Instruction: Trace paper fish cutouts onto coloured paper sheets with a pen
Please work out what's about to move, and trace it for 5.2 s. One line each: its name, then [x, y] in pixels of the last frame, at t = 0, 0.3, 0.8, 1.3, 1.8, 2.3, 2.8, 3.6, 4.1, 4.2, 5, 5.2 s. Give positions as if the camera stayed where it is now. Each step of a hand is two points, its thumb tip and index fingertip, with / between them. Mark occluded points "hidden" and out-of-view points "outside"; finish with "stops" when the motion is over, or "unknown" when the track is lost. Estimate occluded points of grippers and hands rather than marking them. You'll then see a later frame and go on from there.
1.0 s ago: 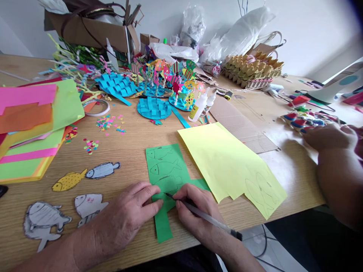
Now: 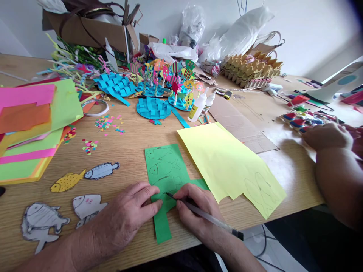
clear ballpoint pen with black ends: [205, 215] [205, 215] [205, 215] [207, 215] [208, 215] [208, 215] [219, 211] [192, 201] [191, 200] [191, 201] [198, 203] [198, 202]
left hand: [148, 202]/[164, 205] [148, 203]/[163, 204] [147, 202]/[162, 203] [151, 203]/[163, 203] [149, 202]/[163, 204] [147, 201]/[162, 203] [148, 203]/[163, 205] [149, 215]/[162, 208] [148, 214]/[162, 207] [148, 217]/[162, 208] [149, 216]/[162, 206] [150, 215]/[162, 205]
right hand: [181, 201]/[177, 204] [181, 201]/[177, 204] [182, 201]/[177, 203] [183, 201]/[179, 203] [184, 199]/[179, 203] [184, 201]/[180, 203] [191, 196]/[187, 198] [171, 191]/[168, 194] [171, 190]/[167, 193] [170, 190]/[166, 192] [177, 196]/[175, 201] [177, 196]/[175, 201]

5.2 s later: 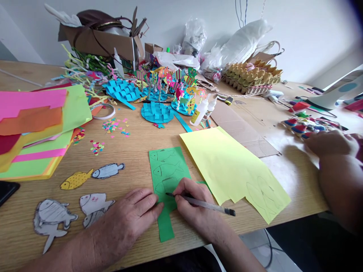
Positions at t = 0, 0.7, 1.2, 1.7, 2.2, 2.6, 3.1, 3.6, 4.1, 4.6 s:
clear ballpoint pen with black ends: [201, 203] [193, 201] [200, 202] [196, 201] [199, 202] [201, 202] [195, 201] [200, 203] [201, 203] [196, 206]
right hand: [180, 196]/[178, 201] [174, 190]/[170, 192] [179, 196]/[178, 200] [175, 190]/[172, 193] [179, 195]/[177, 200] [179, 194]/[177, 198] [175, 191]/[172, 195] [180, 196]/[178, 201] [180, 196]/[179, 201] [175, 195]/[172, 199]

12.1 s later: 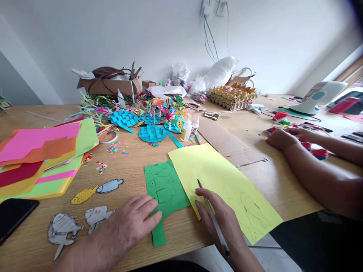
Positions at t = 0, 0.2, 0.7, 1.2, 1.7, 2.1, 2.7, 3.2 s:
clear ballpoint pen with black ends: [213, 218] [212, 214] [212, 215] [233, 223] [281, 203] [271, 198] [259, 192] [251, 194]
green paper with fish outlines: [164, 190] [165, 190] [156, 183] [154, 168] [204, 181] [206, 180] stops
left hand: [146, 214]/[159, 217] [159, 214]/[160, 219] [132, 195]/[145, 195] [115, 184]/[124, 174] [185, 192]/[195, 198] [188, 197]/[199, 203] [188, 200]/[201, 203] [188, 205]/[198, 204]
right hand: [200, 200]/[194, 194] [200, 199]/[195, 192] [200, 200]/[195, 193] [211, 196]/[200, 193] [255, 185]/[254, 178] [249, 185]/[252, 176] [246, 185]/[247, 174] [240, 184]/[242, 175]

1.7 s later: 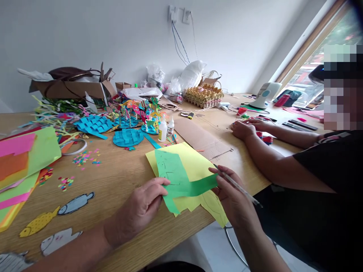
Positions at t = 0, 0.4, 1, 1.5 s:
clear ballpoint pen with black ends: [238, 186] [233, 183] [225, 180] [219, 182]
left hand: [158, 193]/[167, 197] [165, 197]/[176, 201] [165, 200]/[178, 200] [166, 205]/[175, 201]
right hand: [218, 175]/[219, 168] [216, 175]/[219, 166] [215, 175]/[216, 165] [210, 175]/[211, 167]

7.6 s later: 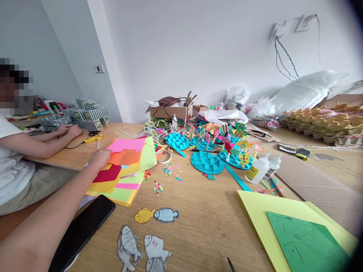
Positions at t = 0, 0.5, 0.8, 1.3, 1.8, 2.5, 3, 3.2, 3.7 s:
clear ballpoint pen with black ends: hidden hidden hidden outside outside [253, 221] [241, 209] [237, 207] [230, 207]
pink paper with notched edge: [126, 145] [126, 136] [142, 147] [254, 251] outside [234, 238] [237, 232] [234, 230] [227, 228]
left hand: [115, 157]/[114, 152] [111, 131]/[112, 131] [134, 140]/[139, 137] [202, 227]/[202, 205] outside [166, 237]/[182, 226] [187, 246]/[202, 233] [174, 232]/[188, 223] [161, 216]/[169, 214]

